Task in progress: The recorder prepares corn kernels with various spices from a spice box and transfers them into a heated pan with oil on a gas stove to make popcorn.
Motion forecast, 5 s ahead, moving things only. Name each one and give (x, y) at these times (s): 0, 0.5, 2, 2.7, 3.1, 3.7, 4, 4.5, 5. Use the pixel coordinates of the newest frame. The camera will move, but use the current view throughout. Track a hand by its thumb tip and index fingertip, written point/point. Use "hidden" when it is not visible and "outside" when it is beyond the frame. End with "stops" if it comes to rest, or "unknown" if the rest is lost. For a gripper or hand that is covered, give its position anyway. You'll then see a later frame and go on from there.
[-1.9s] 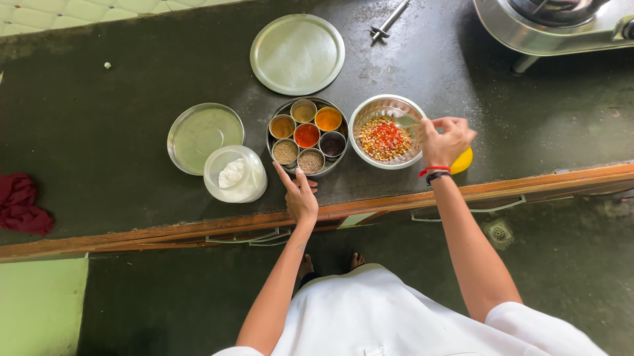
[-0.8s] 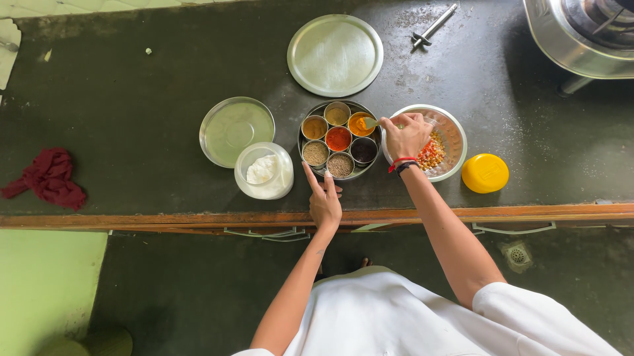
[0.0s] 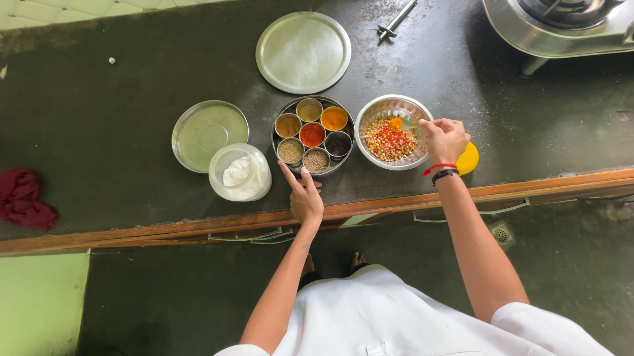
small steel spice spoon: (408, 124) (412, 123) (345, 117) (396, 121) (415, 131) (418, 133) (425, 143) (423, 154) (326, 137)
right hand: (427, 121)/(431, 126) (430, 124)/(434, 130) (353, 115)/(362, 120) (411, 122)/(417, 127) (425, 127)/(430, 133) (428, 131)/(433, 139) (433, 143)/(439, 149) (440, 156)/(445, 163) (342, 136)/(350, 139)

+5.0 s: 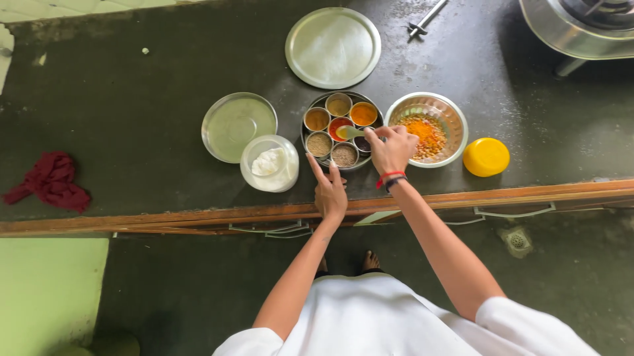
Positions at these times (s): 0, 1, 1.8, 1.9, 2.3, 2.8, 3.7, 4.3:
left hand: (334, 163)/(306, 154) (335, 162)/(307, 154) (409, 186)/(421, 178) (438, 209)/(447, 179) (436, 204)/(446, 178) (468, 195)/(467, 163) (502, 180)/(498, 169) (528, 191)/(503, 153)
right hand: (366, 131)/(373, 135) (370, 121)/(379, 127) (433, 210)/(464, 183) (425, 226)/(441, 197) (467, 260)/(485, 208) (478, 240)/(473, 195) (499, 195)/(521, 178) (607, 183)/(528, 152)

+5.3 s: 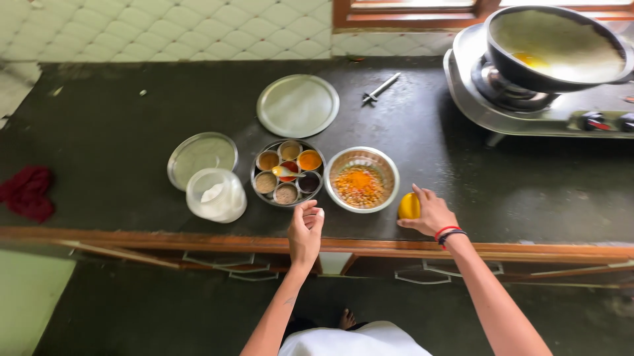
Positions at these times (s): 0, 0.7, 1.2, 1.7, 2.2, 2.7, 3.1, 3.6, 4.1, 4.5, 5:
yellow jar lid: (411, 206) (221, 197) (195, 194) (201, 194) (186, 187) (181, 192) (195, 187) (186, 185) (184, 194) stops
plastic jar of white salt: (216, 196) (216, 209) (208, 214) (200, 210) (195, 204) (190, 206) (186, 205) (194, 202) (182, 224) stops
wooden cutlery drawer: hidden hidden hidden hidden hidden (192, 285) (192, 285) (192, 285) (204, 292) (236, 273) (241, 268)
left hand: (320, 212)/(315, 204) (231, 221)/(174, 207) (214, 223)/(165, 194) (206, 221)/(176, 187) (206, 216)/(164, 186) (207, 220)/(160, 189) (206, 215)/(161, 187) (210, 216)/(165, 193) (198, 308)/(204, 295) (226, 287)/(232, 269) (231, 287)/(233, 268)
right hand: (398, 221)/(416, 181) (218, 220)/(202, 169) (183, 220)/(185, 178) (174, 194)/(209, 175) (179, 201)/(174, 164) (169, 217)/(147, 188) (194, 207)/(167, 190) (174, 215)/(179, 194) (216, 308)/(215, 293) (241, 289)/(242, 275) (244, 290)/(252, 266)

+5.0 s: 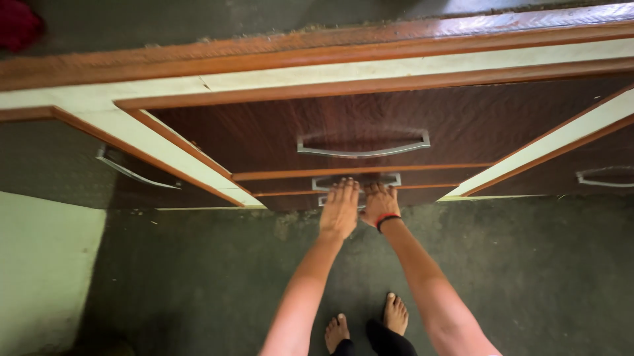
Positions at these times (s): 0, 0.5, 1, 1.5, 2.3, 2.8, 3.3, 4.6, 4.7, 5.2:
wooden cutlery drawer: (357, 183) (351, 223) (357, 244) (366, 248) (367, 249) (355, 250) (336, 236) hidden hidden hidden
long steel serving spoon: hidden (353, 239) (353, 239) (363, 255) (361, 255) (370, 261) (451, 309) outside outside outside
left hand: (351, 207)/(353, 180) (359, 257)/(354, 238) (364, 291)/(361, 281) (379, 310)/(373, 295) (378, 311)/(371, 301) (361, 303)/(358, 296) (362, 274)/(360, 263) (572, 56)/(530, 47) (573, 55)/(533, 45) (585, 41)/(572, 45)
right hand: (361, 213)/(366, 183) (373, 273)/(373, 262) (401, 271)/(402, 260) (378, 259)/(374, 248) (370, 256)/(369, 251) (375, 281)/(381, 251) (446, 311)/(448, 304) outside outside outside

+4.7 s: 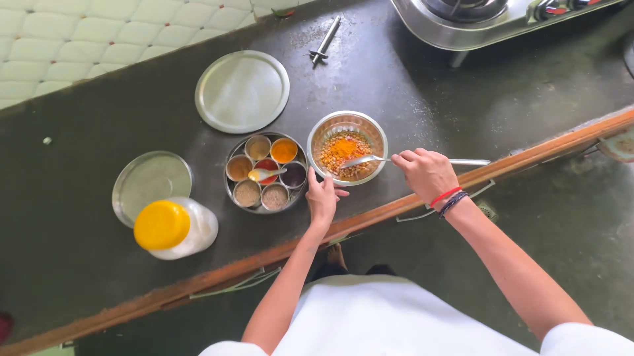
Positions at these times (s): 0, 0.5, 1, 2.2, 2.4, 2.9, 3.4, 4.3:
steel bowl of corn kernels: (347, 148) (350, 141) (355, 124) outside outside outside outside outside
long steel serving spoon: (408, 160) (407, 147) (420, 139) outside outside outside outside outside
left hand: (328, 175)/(313, 162) (331, 165)/(331, 162) (337, 151)/(335, 140) outside outside outside outside (383, 29)/(381, 20)
right hand: (407, 168)/(396, 160) (401, 153)/(396, 147) (405, 141)/(406, 139) outside outside outside outside outside

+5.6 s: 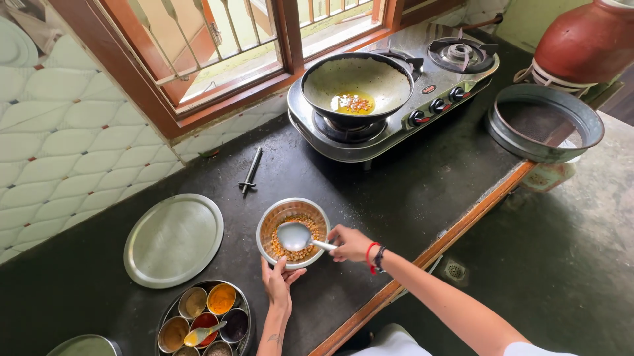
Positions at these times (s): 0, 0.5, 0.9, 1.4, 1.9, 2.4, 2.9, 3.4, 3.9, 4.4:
small steel spice spoon: (202, 334) (202, 334) (202, 334) (202, 334) (202, 334) (202, 334) (224, 321) (208, 340) (188, 345) (168, 351)
steel bowl of corn kernels: (293, 233) (293, 230) (295, 233) (296, 232) (297, 228) (313, 225) stops
black stove knob: (417, 118) (417, 118) (422, 114) (423, 116) (431, 117) (431, 117) hidden hidden hidden hidden
left hand: (282, 258)/(277, 246) (285, 255)/(281, 248) (285, 256)/(285, 251) (286, 254)/(288, 250) (286, 250)/(288, 247) (290, 267)/(277, 261) outside/(174, 345) outside outside outside
right hand: (332, 251)/(330, 239) (401, 175)/(400, 165) (419, 123)/(431, 118) (423, 116)/(432, 117) (417, 176)/(407, 167) (355, 232)/(346, 218) (252, 305)/(256, 297) (207, 332)/(203, 317) (162, 335)/(163, 323) (188, 343)/(189, 332)

